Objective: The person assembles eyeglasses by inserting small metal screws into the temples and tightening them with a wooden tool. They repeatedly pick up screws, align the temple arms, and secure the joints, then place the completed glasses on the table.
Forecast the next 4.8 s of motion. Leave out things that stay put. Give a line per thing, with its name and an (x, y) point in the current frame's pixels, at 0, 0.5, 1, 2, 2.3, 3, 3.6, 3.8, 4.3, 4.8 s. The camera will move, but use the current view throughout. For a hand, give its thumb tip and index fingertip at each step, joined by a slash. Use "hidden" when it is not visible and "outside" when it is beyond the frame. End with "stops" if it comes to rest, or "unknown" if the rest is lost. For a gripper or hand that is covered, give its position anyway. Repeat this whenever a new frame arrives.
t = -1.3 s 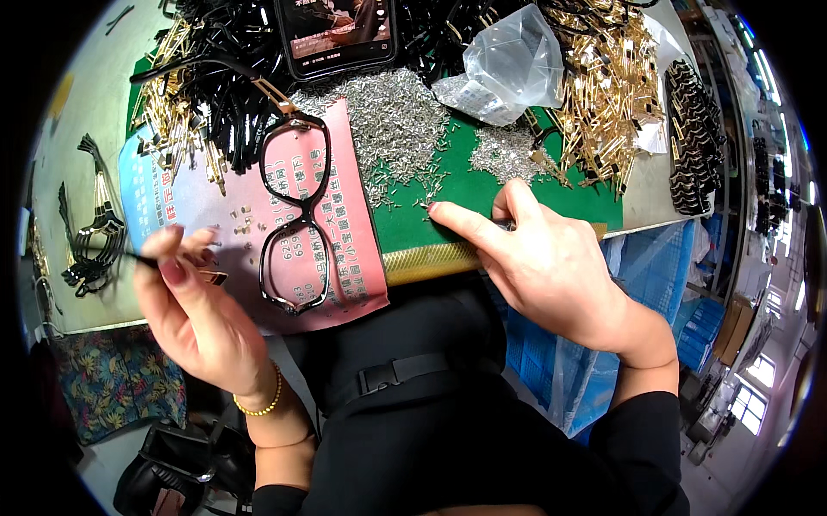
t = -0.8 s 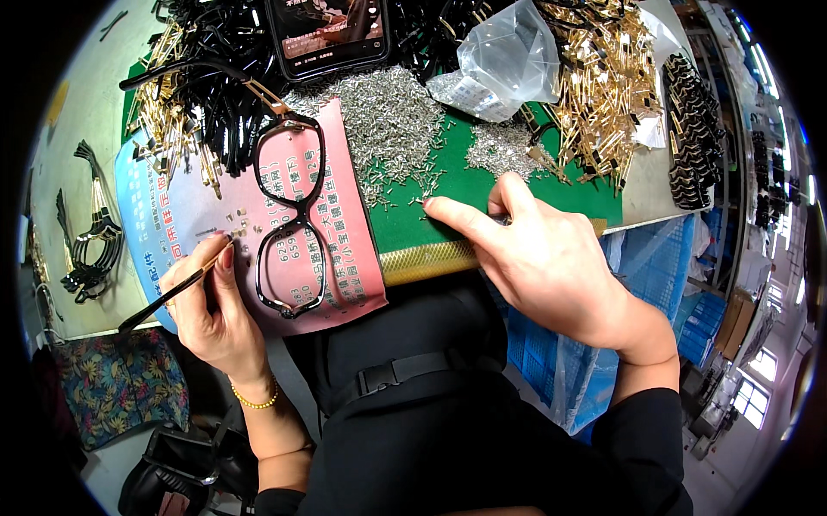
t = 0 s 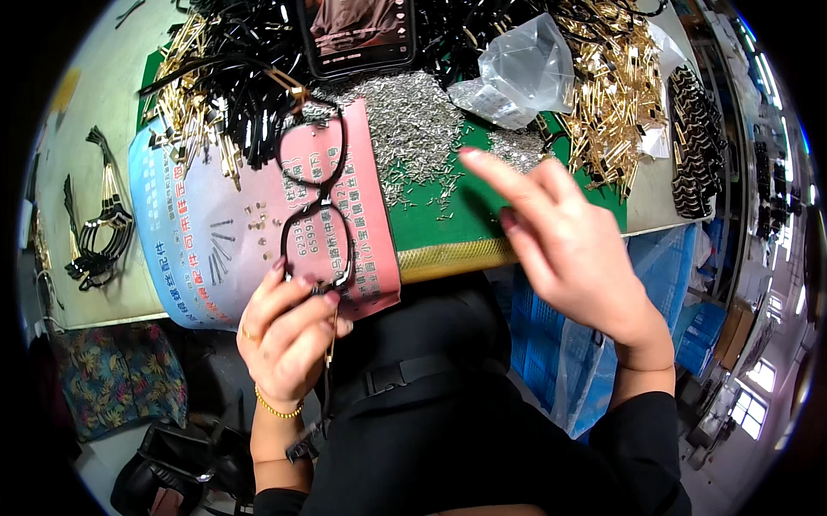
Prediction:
black eyeglass frame: (322, 195) (327, 171) (325, 175) (332, 171) (165, 335) hidden hidden hidden hidden hidden
black and gold temple arm: (327, 377) (308, 353) (312, 345) (321, 343) hidden hidden hidden hidden hidden hidden
stack of assembled eyeglasses: (99, 235) (99, 235) (99, 235) (99, 235) (99, 235) (70, 203) (696, 45) (695, 88) hidden hidden
black electric screwdriver: hidden hidden hidden (554, 234) (477, 254) (640, 230) (681, 149) (687, 134) (683, 164) (676, 188)
small clear plastic bag: (519, 74) (519, 74) (519, 74) (519, 74) (519, 74) (519, 74) (519, 74) (519, 74) (519, 74) (507, 36)
left hand: (350, 318)/(328, 325) (348, 290)/(325, 286) (338, 294)/(330, 286) (337, 283)/(326, 275) (263, 386)/(228, 355) (68, 238)/(57, 228) (705, 74)/(689, 48) (720, 113)/(689, 75) (371, 32)/outside (520, 124)/(547, 109)
right hand: (515, 224)/(467, 164) (449, 279)/(378, 251) (445, 284)/(374, 256) (409, 270)/(365, 238) (465, 277)/(447, 229) (622, 178)/(585, 179) (659, 53)/(648, 70) (661, 60)/(659, 87) (685, 112)/(674, 105) (609, 172)/(618, 140)

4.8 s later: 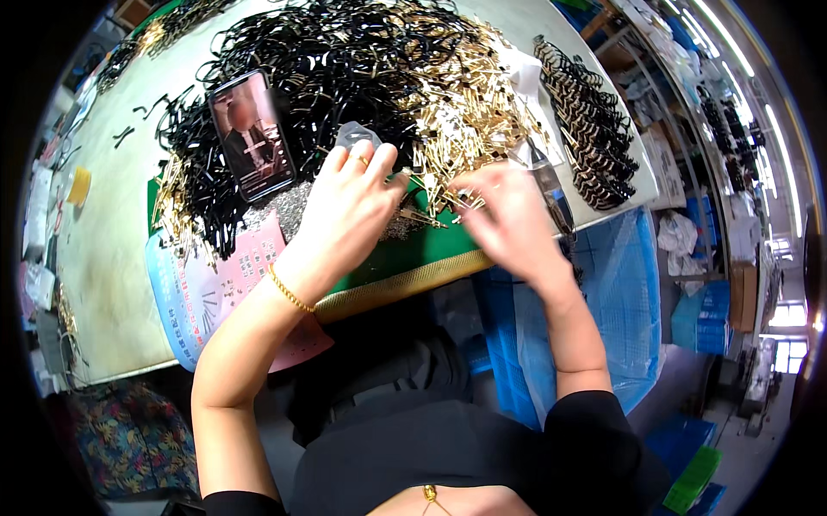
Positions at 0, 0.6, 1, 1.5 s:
bunch of gold temple pieces: (463, 201) (431, 191) (434, 181) (430, 166)
left hand: (378, 197)/(400, 178) (378, 179)/(389, 168) (387, 146)/(393, 133) (362, 194)/(380, 183)
right hand: (476, 205)/(470, 176) (440, 214)/(445, 204) (447, 198)/(450, 183) (435, 161)/(446, 153)

